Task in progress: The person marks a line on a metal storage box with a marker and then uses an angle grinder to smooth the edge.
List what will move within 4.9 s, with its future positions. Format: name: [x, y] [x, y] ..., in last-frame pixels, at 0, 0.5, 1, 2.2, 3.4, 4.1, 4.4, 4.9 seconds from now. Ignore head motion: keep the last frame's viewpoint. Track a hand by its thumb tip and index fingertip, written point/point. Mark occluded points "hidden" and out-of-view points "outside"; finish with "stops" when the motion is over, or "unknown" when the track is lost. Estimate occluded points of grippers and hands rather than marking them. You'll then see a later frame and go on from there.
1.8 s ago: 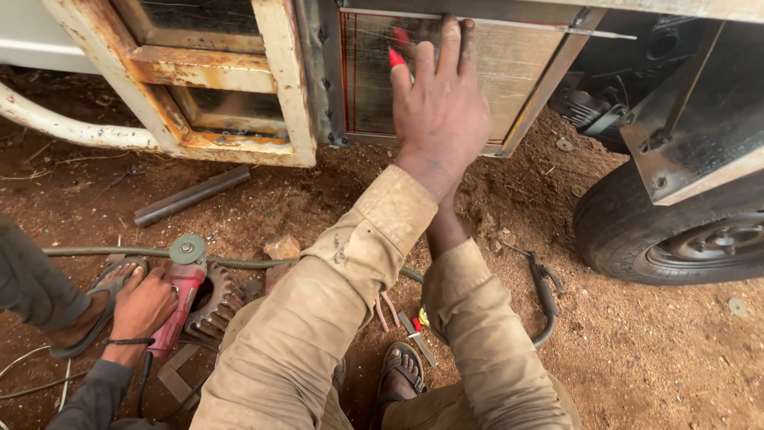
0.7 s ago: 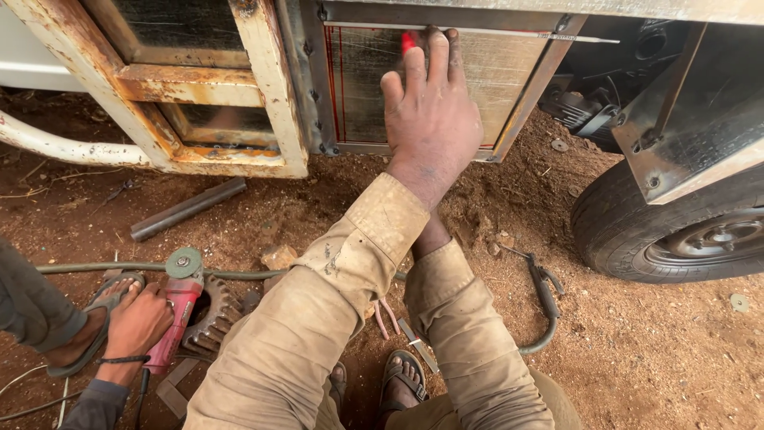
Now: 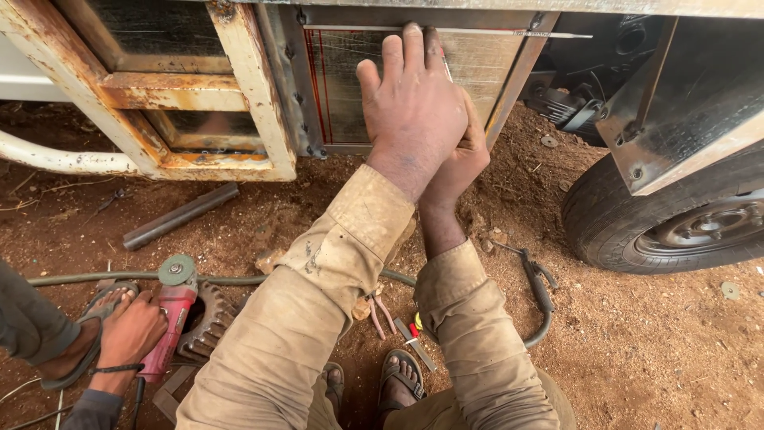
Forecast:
red permanent marker: [446, 69] [464, 159] [426, 192] [514, 196] [505, 191] [463, 205] [450, 221] [346, 218]
thin grey welding rod: [451, 31] [449, 26] [453, 26] [483, 132] [467, 200] [508, 111] [477, 166] [328, 129]
left hand: [445, 92]/[425, 30] [446, 99]/[422, 41] [426, 86]/[419, 29] [462, 187]/[461, 180] [468, 233]/[492, 221] [499, 144]/[497, 123] [455, 182]/[451, 171] [329, 186]/[334, 182]
right hand: [434, 108]/[460, 86] [451, 148]/[454, 141] [419, 190]/[422, 179] [513, 211]/[519, 199] [516, 209]/[510, 198] [455, 211]/[465, 205] [435, 216]/[449, 209] [337, 222]/[346, 212]

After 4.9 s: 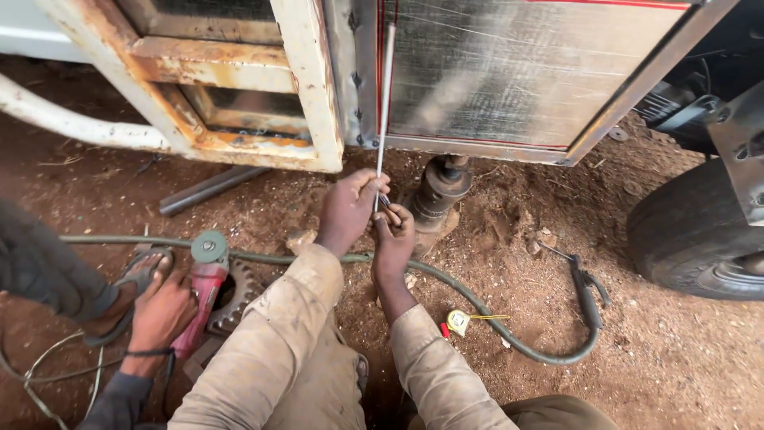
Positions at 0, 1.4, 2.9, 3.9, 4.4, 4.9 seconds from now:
red permanent marker: [389, 210] [420, 149] [410, 173] [567, 233] [534, 247] [646, 202]
thin grey welding rod: [384, 113] [388, 72] [396, 66] [457, 160] [403, 142] [518, 163]
left hand: [380, 179]/[385, 174] [373, 154]/[384, 153] [377, 149]/[387, 146] [391, 168]/[397, 167] [444, 213]/[450, 210] [572, 178]/[586, 173]
right hand: [379, 214]/[389, 204] [432, 184]/[438, 153] [425, 187]/[425, 169] [590, 255]/[578, 250] [595, 230]/[567, 228] [611, 197]/[618, 187]

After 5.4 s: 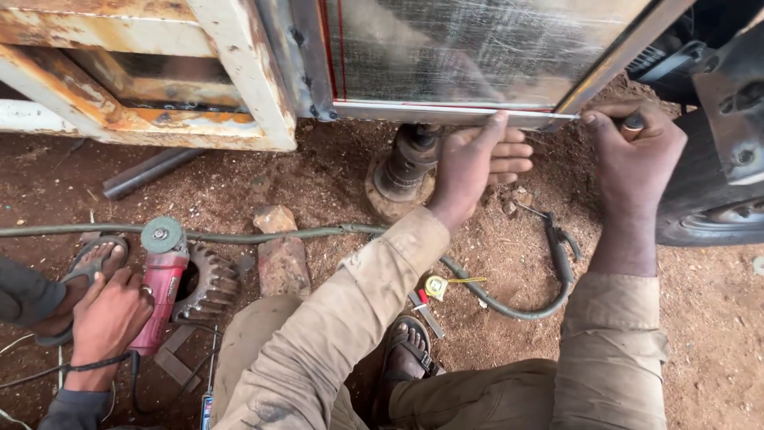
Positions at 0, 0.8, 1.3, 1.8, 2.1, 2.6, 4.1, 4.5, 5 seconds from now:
red permanent marker: [632, 124] [604, 126] [666, 168] [617, 143] [504, 150] [400, 119] [470, 122] [501, 126] [527, 123]
thin grey welding rod: [456, 110] [445, 108] [459, 106] [460, 108] [461, 109] [500, 105] [481, 110] [447, 113] [463, 116]
left hand: [498, 117]/[518, 136] [485, 111]/[501, 129] [484, 109]/[499, 126] [490, 109]/[504, 127] [448, 124]/[464, 132] [124, 274]/[146, 284] [498, 125]/[506, 121] [498, 129]/[506, 148] [500, 120]/[517, 134]
right hand: [588, 114]/[597, 110] [575, 111]/[582, 112] [735, 127]/[683, 129] [671, 129]/[632, 131] [517, 146]/[516, 136] [392, 135]/[402, 103] [457, 132]/[472, 109] [490, 132]/[506, 111] [520, 127]/[538, 106]

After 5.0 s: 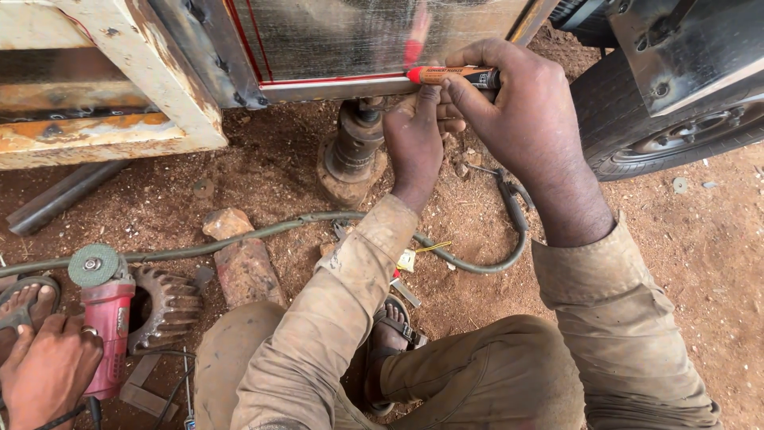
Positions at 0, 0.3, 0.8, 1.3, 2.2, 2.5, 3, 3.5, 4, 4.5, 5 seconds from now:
red permanent marker: [456, 76] [466, 74] [479, 65] [491, 63] [532, 64] [552, 71] [512, 156] [494, 195] [464, 190] [396, 260] [348, 295]
thin grey welding rod: [394, 79] [401, 80] [403, 79] [405, 79] [402, 76] [403, 78] [416, 89] [377, 154] [394, 195] [364, 241] [343, 291]
left hand: [432, 79]/[452, 93] [434, 81]/[452, 89] [433, 82]/[448, 88] [435, 83]/[447, 89] [435, 77]/[452, 95] [436, 78]/[454, 94] [431, 88]/[448, 92] [411, 163]/[418, 154] [429, 240]/[424, 228] [399, 265]/[400, 259] [367, 295]/[355, 292]
right hand: [450, 82]/[465, 56] [461, 76]/[474, 55] [478, 67]/[487, 48] [495, 65]/[502, 45] [532, 65]/[545, 47] [564, 70]/[571, 52] [532, 147]/[527, 149] [509, 148]/[514, 176] [479, 156]/[475, 175] [411, 272]/[403, 288] [444, 277]/[441, 273]

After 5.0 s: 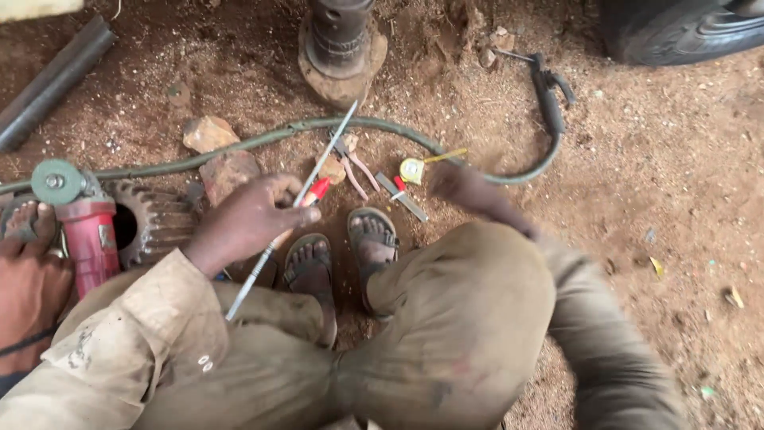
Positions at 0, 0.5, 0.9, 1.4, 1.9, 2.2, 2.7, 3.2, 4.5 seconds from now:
red permanent marker: [298, 213] [289, 188] [295, 175] [313, 165] [307, 169] [297, 167] [297, 155] [254, 173] [254, 173]
thin grey welding rod: [294, 208] [288, 162] [289, 151] [297, 147] [289, 150] [282, 150] [230, 173] [227, 278] [227, 278]
red marker cap: [399, 183] [389, 174] [385, 181] [356, 141] [341, 158] [330, 156] [312, 156] [273, 197] [273, 197]
red angle grinder: [87, 234] [87, 234] [87, 234] [87, 234] [87, 234] [87, 234] [87, 234] [87, 234] [102, 119]
left hand: [316, 213]/[305, 210] [300, 197]/[298, 200] [301, 184]/[303, 179] [316, 177]/[318, 170] [316, 178]/[319, 174] [311, 175]/[312, 168] [253, 204]/[262, 201] [133, 245]/[96, 232] [155, 258]/[117, 150]
right hand: [434, 189]/[432, 184] [388, 183]/[394, 173] [390, 182]/[391, 177] [361, 155]/[353, 141] [345, 171]/[343, 164] [326, 171]/[327, 168] [316, 162]/[317, 162] [292, 196]/[292, 201] [103, 162]/[90, 62]

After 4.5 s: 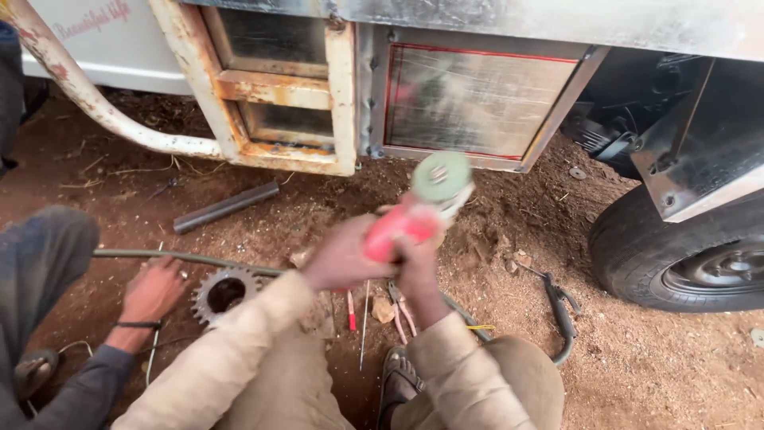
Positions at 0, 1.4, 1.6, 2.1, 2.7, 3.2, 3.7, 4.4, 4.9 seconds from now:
red angle grinder: [412, 219] [402, 215] [398, 214] [400, 209] [399, 210] stops
left hand: [393, 273]/[392, 233] [403, 295]/[400, 250] [412, 269]/[401, 233] [410, 262]/[399, 231] [408, 261]/[398, 232] [410, 264]/[394, 231] [409, 262]/[396, 232] [401, 263]/[391, 227] [401, 262]/[391, 229]
right hand: [393, 234]/[393, 207] [386, 205]/[393, 201] [389, 195]/[393, 194] [393, 187]/[393, 191] [392, 187]/[393, 191] [394, 188]/[389, 191] [394, 189]/[391, 193] [386, 190]/[387, 194] [386, 188]/[387, 194]

